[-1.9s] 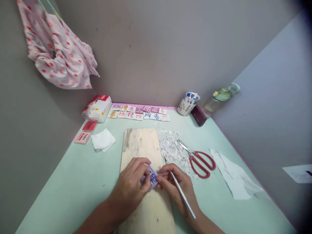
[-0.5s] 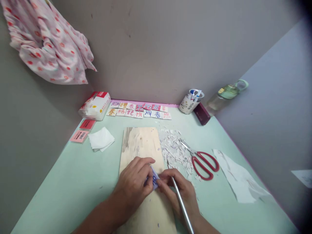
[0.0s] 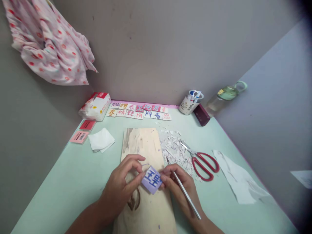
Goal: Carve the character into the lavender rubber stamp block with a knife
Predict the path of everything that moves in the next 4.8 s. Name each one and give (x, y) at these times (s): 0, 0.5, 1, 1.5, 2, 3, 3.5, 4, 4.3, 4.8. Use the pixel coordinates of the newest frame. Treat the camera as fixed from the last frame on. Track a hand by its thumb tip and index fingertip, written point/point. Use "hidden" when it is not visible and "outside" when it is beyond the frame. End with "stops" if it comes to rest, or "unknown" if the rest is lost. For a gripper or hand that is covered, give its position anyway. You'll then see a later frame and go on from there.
silver craft knife: (184, 190) (180, 188) (169, 207) (159, 204) (155, 199) stops
left hand: (139, 170)/(140, 175) (144, 187)/(154, 173) (146, 188)/(149, 166) (147, 189)/(149, 166) (146, 190)/(148, 167) (145, 190)/(149, 168) (149, 191)/(148, 169) stops
right hand: (161, 175)/(165, 176) (163, 171)/(162, 170) (166, 198)/(158, 197) (161, 195)/(154, 200) (159, 200)/(153, 207) (155, 201)/(150, 209) (152, 200)/(149, 207) (154, 202)/(149, 207) (155, 202)/(149, 206) (157, 200)/(153, 206)

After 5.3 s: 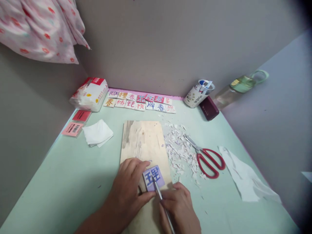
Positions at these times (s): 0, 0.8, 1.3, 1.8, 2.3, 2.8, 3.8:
silver craft knife: (164, 208) (161, 206) (158, 201) (158, 197) (186, 196) (193, 203) (175, 200)
left hand: (151, 188)/(151, 165) (150, 188)/(151, 166) (149, 188)/(151, 166) (149, 187)/(151, 165) (144, 181)/(149, 165) (148, 181)/(150, 164) (149, 181)/(150, 163)
right hand: (165, 199)/(159, 205) (164, 201)/(158, 208) (161, 204)/(155, 209) (162, 201)/(155, 206) (184, 193)/(177, 184) (182, 190)/(176, 181) (174, 190)/(168, 196)

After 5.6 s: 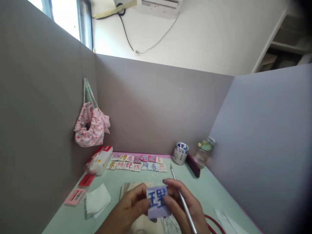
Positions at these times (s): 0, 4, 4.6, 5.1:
silver craft knife: (183, 200) hidden (183, 192) (183, 192)

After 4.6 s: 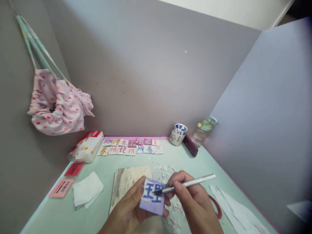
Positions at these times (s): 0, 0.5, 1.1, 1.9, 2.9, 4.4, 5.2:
lavender rubber stamp block: (153, 196) (155, 202) (157, 209) (158, 211) (152, 197) (151, 192) (132, 175)
silver craft knife: (186, 185) (187, 184) (180, 182) (169, 183) (183, 181) (186, 189) (151, 199)
left hand: (145, 181)/(160, 188) (150, 186)/(163, 195) (152, 189)/(167, 199) (155, 190)/(167, 202) (145, 183)/(155, 185) (144, 180)/(155, 183) (126, 166)/(136, 171)
right hand: (173, 180)/(170, 192) (173, 182)/(174, 195) (170, 181)/(172, 194) (162, 180)/(167, 190) (171, 177)/(169, 189) (171, 183)/(170, 193) (150, 206)/(149, 210)

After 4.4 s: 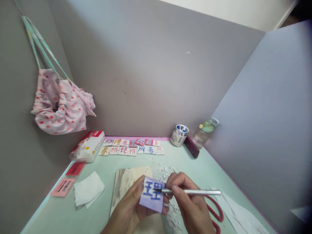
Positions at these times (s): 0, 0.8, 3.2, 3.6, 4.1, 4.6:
lavender rubber stamp block: (152, 194) (133, 176) (144, 189) (143, 188) (144, 189) (143, 199)
silver craft knife: (188, 192) (152, 200) hidden (188, 205) (185, 212) (192, 215)
left hand: (145, 181)/(157, 185) (127, 167)/(137, 172) (137, 172)/(153, 179) (137, 171)/(152, 178) (138, 172)/(152, 179) (137, 184)/(149, 187)
right hand: (173, 185)/(171, 195) (151, 208)/(149, 211) unknown

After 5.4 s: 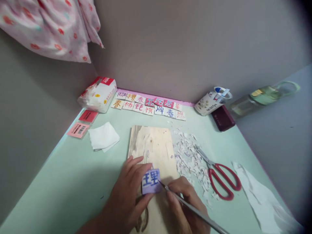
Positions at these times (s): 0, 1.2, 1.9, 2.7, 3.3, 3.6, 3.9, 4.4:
lavender rubber stamp block: (151, 181) (150, 182) (150, 182) (150, 181) (149, 183) (150, 185) (148, 189) (150, 188)
silver craft knife: (193, 208) (185, 213) (183, 213) (178, 214) (175, 219) (177, 220) (179, 222) (179, 223)
left hand: (148, 188)/(151, 167) (145, 186)/(150, 168) (145, 187)/(150, 168) (146, 187)/(149, 169) (147, 189)/(152, 171) (144, 197)/(152, 172) (143, 196)/(152, 173) (146, 193)/(151, 176)
right hand: (170, 190)/(165, 195) (163, 192)/(159, 198) (162, 191)/(157, 198) (162, 191)/(162, 202) (160, 194)/(159, 205) (162, 192)/(162, 205) stops

